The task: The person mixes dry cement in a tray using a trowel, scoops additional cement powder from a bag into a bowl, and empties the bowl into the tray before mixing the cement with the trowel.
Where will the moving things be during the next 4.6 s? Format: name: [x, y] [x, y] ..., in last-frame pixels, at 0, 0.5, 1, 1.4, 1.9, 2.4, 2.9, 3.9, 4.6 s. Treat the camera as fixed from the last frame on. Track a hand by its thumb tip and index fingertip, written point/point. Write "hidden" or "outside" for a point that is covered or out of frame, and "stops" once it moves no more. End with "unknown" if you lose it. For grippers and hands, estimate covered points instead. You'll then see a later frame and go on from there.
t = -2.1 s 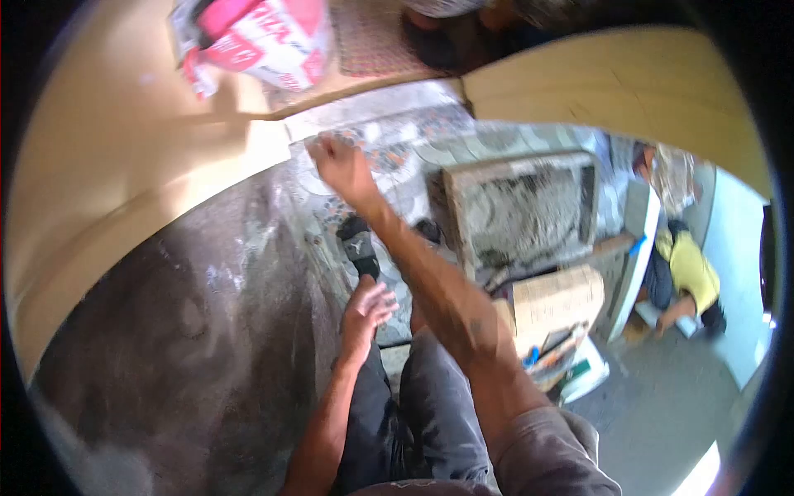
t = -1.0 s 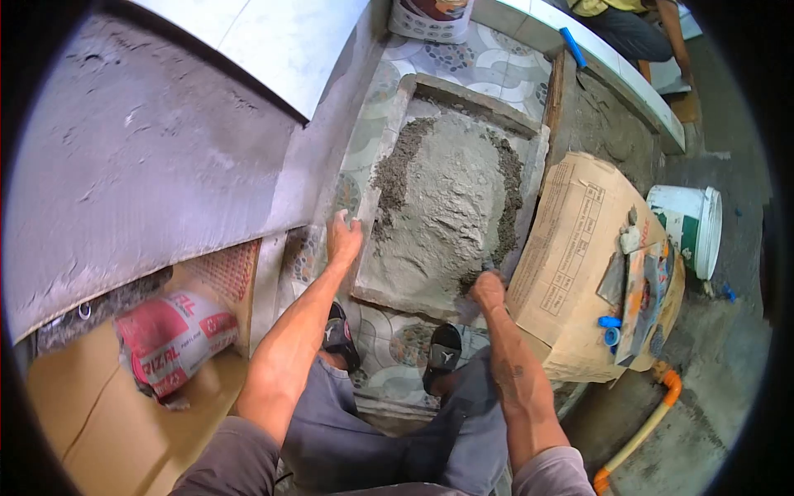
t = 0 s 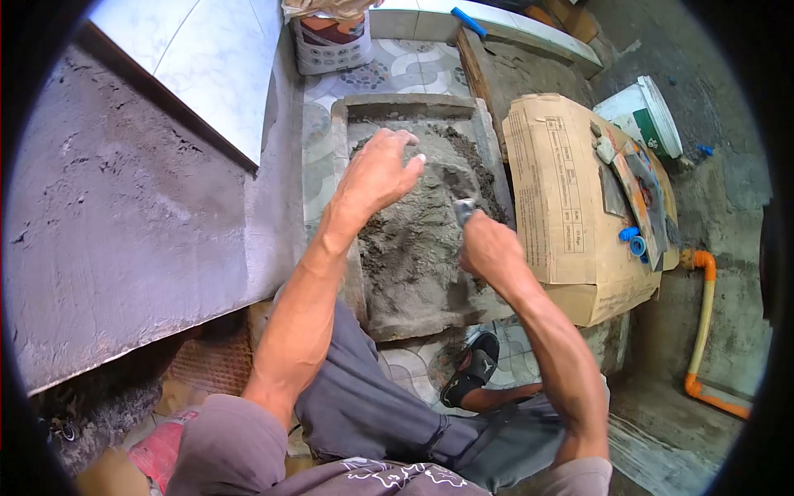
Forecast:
metal hand trowel: [464, 207] [475, 242] [364, 245] [433, 229] [422, 243] [447, 223] [496, 303] [447, 228] [476, 257]
left hand: [420, 158]/[411, 138] [371, 153]/[362, 133] [377, 157]/[369, 137] [393, 154]/[384, 136] [392, 149]/[380, 140] [354, 191]/[331, 179] [358, 202]/[334, 188] stops
right hand: [476, 243]/[478, 237] [489, 271]/[503, 263] [374, 259]/[376, 269] [445, 235]/[439, 248] [430, 266]/[431, 260] [453, 247]/[453, 244] [495, 328]/[508, 322] [439, 229]/[441, 235] [488, 288]/[495, 276]

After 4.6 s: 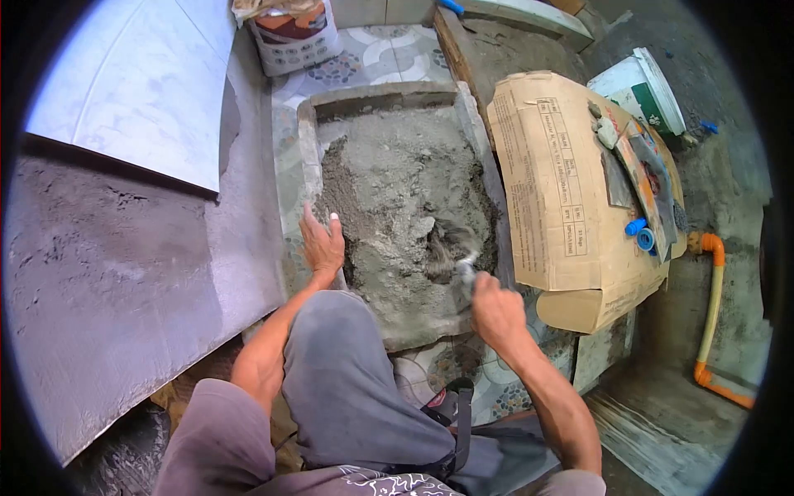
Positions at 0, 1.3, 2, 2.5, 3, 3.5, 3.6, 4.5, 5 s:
metal hand trowel: [465, 267] [487, 324] [406, 232] [431, 182] [468, 214] [461, 240] [468, 208] [437, 129] [450, 212]
right hand: [480, 301]/[488, 287] [489, 355]/[504, 344] [398, 239]/[403, 245] [440, 207]/[448, 195] [490, 249]/[492, 234] [483, 256]/[483, 249] [494, 229]/[496, 223] [452, 152]/[455, 139] [481, 235]/[482, 224]

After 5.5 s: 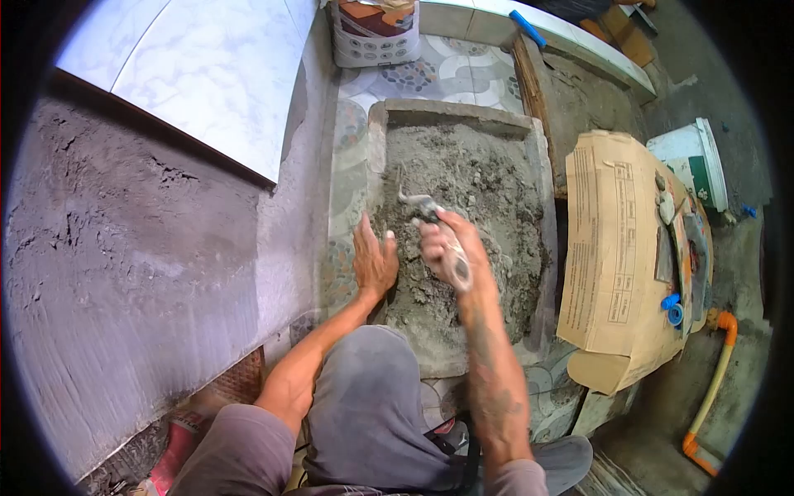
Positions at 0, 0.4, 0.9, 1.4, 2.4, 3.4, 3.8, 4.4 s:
metal hand trowel: [424, 207] [476, 260] [499, 371] [468, 301] [495, 333] [417, 255] [507, 253] [521, 287]
left hand: [390, 234]/[362, 213] [391, 235]/[363, 213] [393, 234]/[363, 212] [397, 234]/[366, 212] [390, 233]/[365, 211] [361, 231]/[362, 214] [368, 231]/[364, 213] [371, 233]/[364, 215]
right hand: [439, 209]/[428, 219] [496, 272]/[486, 273] [496, 394]/[511, 392] [459, 306]/[472, 308] [503, 353]/[505, 371] [431, 267]/[425, 280] [512, 289]/[525, 280] [535, 323]/[538, 314]

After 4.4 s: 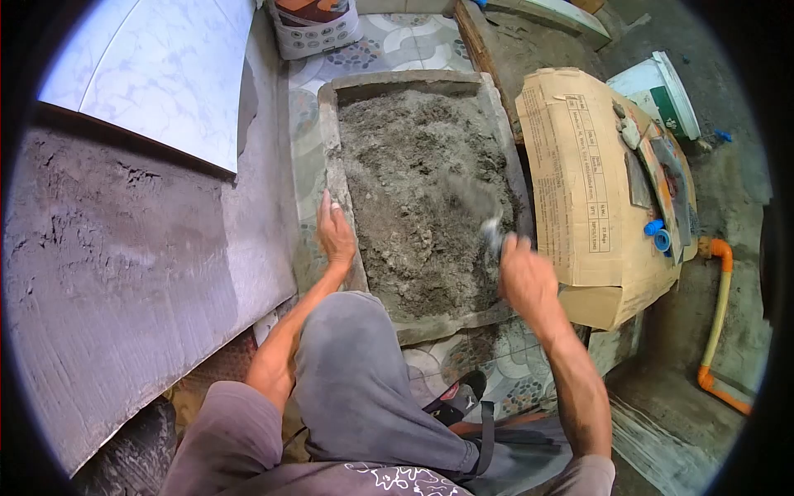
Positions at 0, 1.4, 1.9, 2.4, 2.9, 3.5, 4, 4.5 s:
metal hand trowel: [490, 229] [470, 171] [436, 158] [497, 207] [468, 252] [472, 271] [447, 269] [423, 232]
right hand: [512, 264]/[513, 254] [479, 167]/[478, 177] [438, 183]/[447, 171] [523, 242]/[523, 230] [476, 278]/[486, 266] [476, 299]/[490, 284] [444, 293]/[458, 289] [417, 240]/[420, 242]

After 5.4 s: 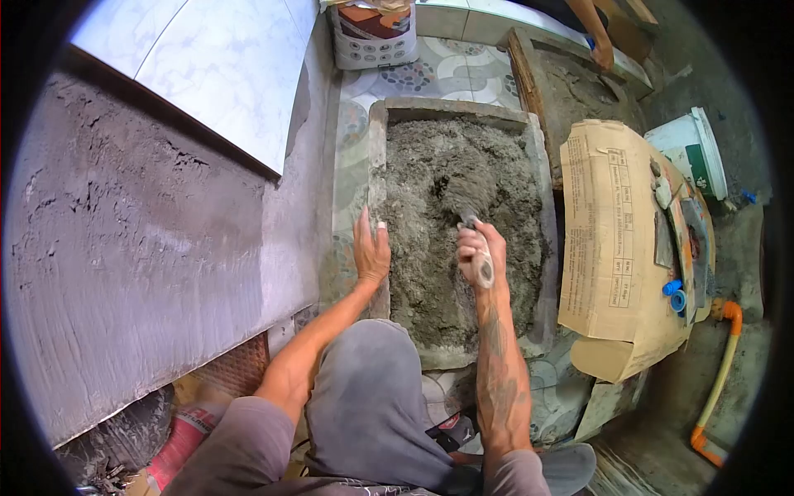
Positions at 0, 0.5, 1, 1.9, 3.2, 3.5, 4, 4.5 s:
metal hand trowel: [469, 223] [507, 350] [431, 291] [416, 258] [478, 258] [479, 276] [431, 307] [421, 278]
left hand: [381, 225]/[364, 207] [377, 224]/[363, 207] [376, 224]/[364, 207] [353, 224]/[360, 208] [431, 258]/[418, 227] [403, 239]/[392, 212] [377, 208]/[368, 185] unknown
right hand: [479, 222]/[472, 225] [522, 369]/[541, 362] [425, 300]/[441, 307] [433, 273]/[428, 286] [492, 276]/[484, 288] [489, 298]/[485, 311] [434, 326]/[451, 325] [418, 295]/[434, 299]

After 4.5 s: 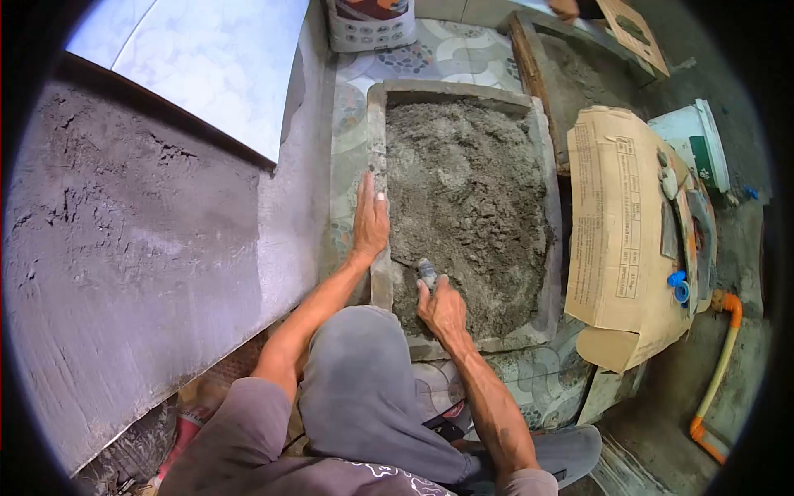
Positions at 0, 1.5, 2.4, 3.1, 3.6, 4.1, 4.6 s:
metal hand trowel: [424, 267] [486, 260] [500, 233] [507, 241] [526, 182] [531, 157] [519, 210]
right hand: [422, 285]/[438, 288] [496, 285]/[501, 292] [500, 257]/[507, 248] [521, 280]/[525, 262] [521, 202]/[524, 194] [528, 173]/[534, 166] [535, 244]/[541, 227]

